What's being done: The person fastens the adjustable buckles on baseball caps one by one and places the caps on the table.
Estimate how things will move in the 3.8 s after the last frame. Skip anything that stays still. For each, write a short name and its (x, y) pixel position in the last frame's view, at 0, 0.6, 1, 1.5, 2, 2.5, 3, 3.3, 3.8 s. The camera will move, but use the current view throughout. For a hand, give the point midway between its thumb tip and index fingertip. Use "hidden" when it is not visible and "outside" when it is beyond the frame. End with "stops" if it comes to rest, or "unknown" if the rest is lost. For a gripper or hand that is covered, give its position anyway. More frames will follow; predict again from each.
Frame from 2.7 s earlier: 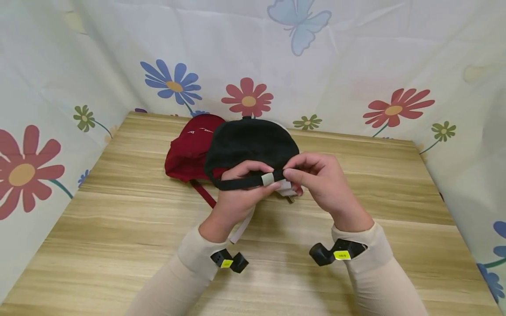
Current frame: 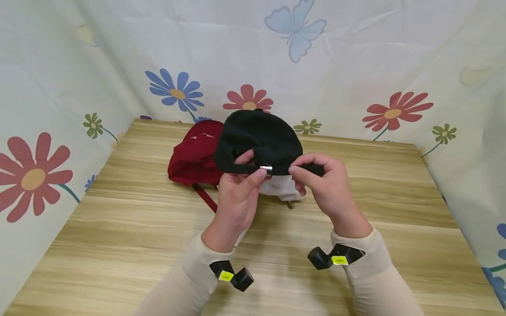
black baseball cap: (259, 139) (260, 140) (258, 140) (259, 142) (258, 146) (261, 156) (263, 163) (266, 167) (265, 169)
left hand: (253, 160) (259, 160) (255, 159) (256, 160) (254, 163) (261, 174) (265, 187) (268, 192) (267, 193)
right hand: (286, 170) (289, 167) (289, 170) (290, 176) (290, 179) (299, 163) (287, 133) (270, 134) (268, 140)

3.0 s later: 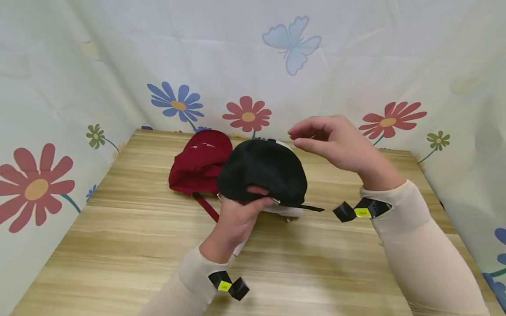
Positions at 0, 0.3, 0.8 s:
right hand: (285, 140) (269, 141) (266, 147)

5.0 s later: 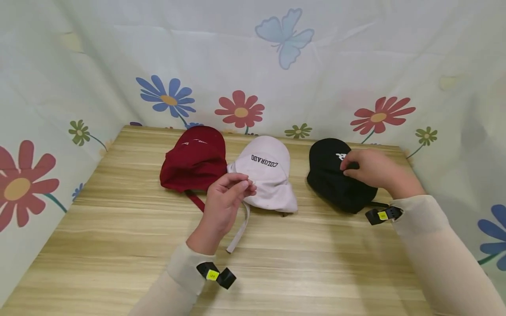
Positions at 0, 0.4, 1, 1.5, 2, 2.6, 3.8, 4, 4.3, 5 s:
white Colorado baseball cap: (263, 173) (263, 173) (263, 173) (263, 173) (263, 173) (262, 174) (272, 167) (273, 163) stops
left hand: (242, 180) (235, 177) (229, 178) (226, 179) (230, 180) (235, 178) (234, 177) (245, 178) (251, 175) (260, 172)
right hand: (337, 171) (317, 169) (280, 169) (257, 178) (246, 183) (249, 178) (272, 145) (273, 140) (274, 138) (278, 136)

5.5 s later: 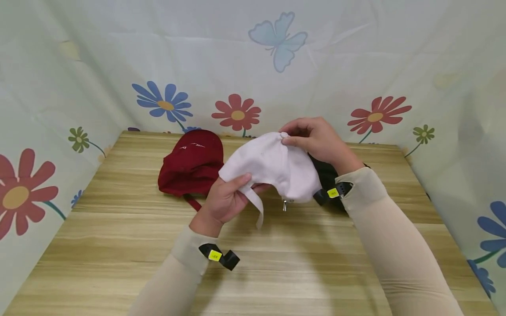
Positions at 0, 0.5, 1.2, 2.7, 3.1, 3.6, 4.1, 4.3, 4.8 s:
white Colorado baseball cap: (270, 163) (268, 161) (264, 152) (257, 149) (253, 150) stops
left hand: (249, 165) (250, 158) (250, 150) (252, 151) (257, 163) (263, 174) (251, 172) (260, 183) (255, 186)
right hand: (275, 138) (271, 137) (287, 140) (269, 168) (271, 162) (272, 157) (273, 157) (273, 157) (278, 154)

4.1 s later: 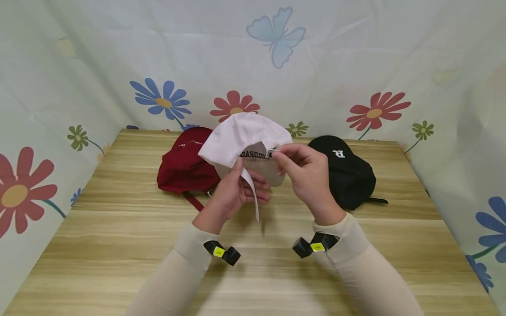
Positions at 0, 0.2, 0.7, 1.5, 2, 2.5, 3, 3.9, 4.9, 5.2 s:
left hand: (250, 169) (258, 180) (254, 183) (248, 174) (235, 166) (246, 167) (241, 161) stops
right hand: (270, 154) (271, 154) (275, 151) (270, 153) (266, 157) (265, 159) (265, 158) (264, 159) stops

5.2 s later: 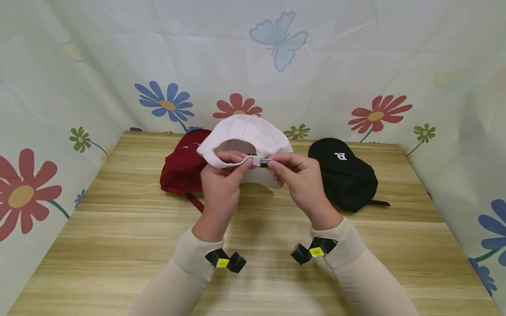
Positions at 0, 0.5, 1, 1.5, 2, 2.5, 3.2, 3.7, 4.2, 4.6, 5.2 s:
left hand: (243, 159) (243, 161) (242, 163) (244, 165) (243, 165) (244, 165) (244, 165) (247, 167) (250, 166) stops

